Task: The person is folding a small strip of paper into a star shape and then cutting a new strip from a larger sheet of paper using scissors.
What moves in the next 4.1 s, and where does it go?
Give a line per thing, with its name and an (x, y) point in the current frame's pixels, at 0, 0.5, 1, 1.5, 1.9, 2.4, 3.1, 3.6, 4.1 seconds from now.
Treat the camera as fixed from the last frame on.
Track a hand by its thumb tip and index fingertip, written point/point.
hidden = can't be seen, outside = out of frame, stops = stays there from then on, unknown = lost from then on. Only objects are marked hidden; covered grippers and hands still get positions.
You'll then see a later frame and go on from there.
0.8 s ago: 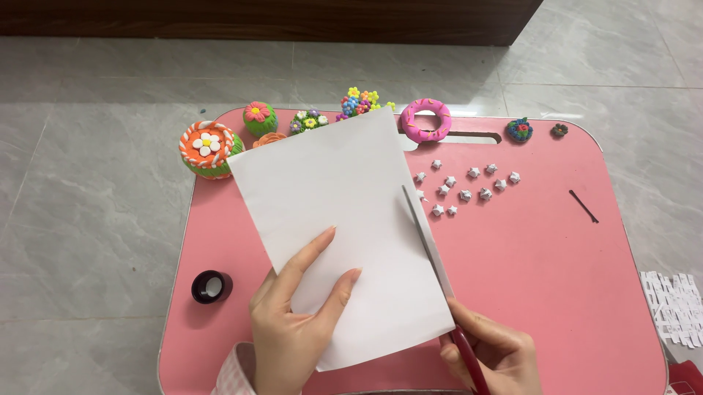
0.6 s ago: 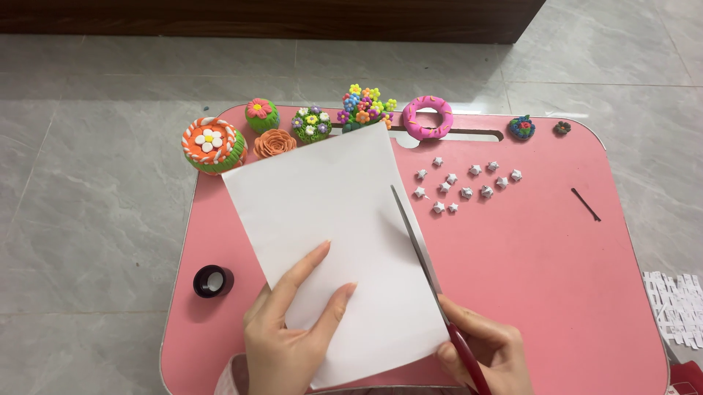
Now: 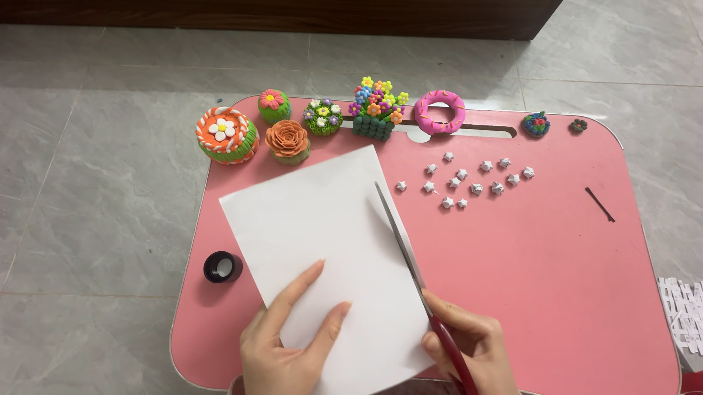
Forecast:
white paper sheet: (327, 272) (329, 292) (335, 293) (321, 297) (246, 233) (289, 200) (299, 194) (298, 194) (324, 212)
red-handled scissors: (424, 296) (413, 291) (410, 280) (401, 283) (441, 314) (442, 316) (443, 305) (441, 305) (445, 297)
left hand: (341, 318)/(316, 272) (342, 342)/(318, 296) (344, 347)/(320, 299) (333, 344)/(311, 299) (287, 282)/(240, 240) (327, 254)/(283, 210) (334, 249)/(294, 203) (335, 247)/(294, 202) (354, 264)/(315, 213)
right hand: (422, 341)/(420, 299) (414, 338)/(413, 296) (410, 321)/(408, 284) (401, 315)/(398, 282) (450, 348)/(418, 321) (463, 371)/(424, 323) (458, 362)/(430, 312) (454, 360)/(440, 317) (448, 353)/(436, 301)

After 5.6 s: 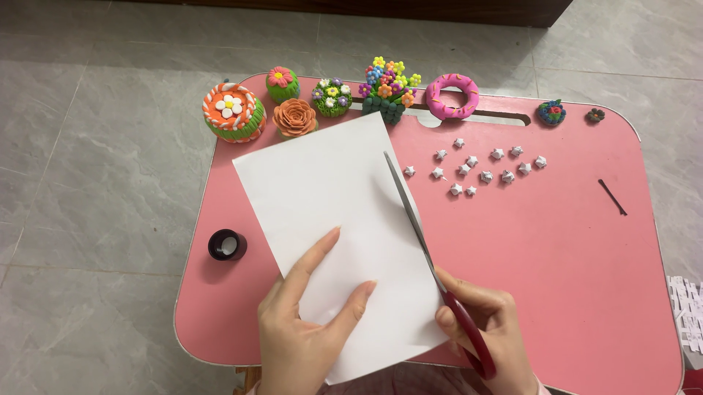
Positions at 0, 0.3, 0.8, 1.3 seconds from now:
white paper sheet: (344, 244) (333, 252) (334, 267) (329, 278)
red-handled scissors: (434, 271) (422, 272) (413, 265) (403, 266)
left hand: (366, 295)/(332, 238) (359, 302)/(326, 246) (357, 320)/(324, 262) (352, 331)/(322, 274)
right hand: (436, 316)/(429, 275) (422, 317)/(421, 276) (413, 308)/(411, 270) (400, 302)/(399, 267)

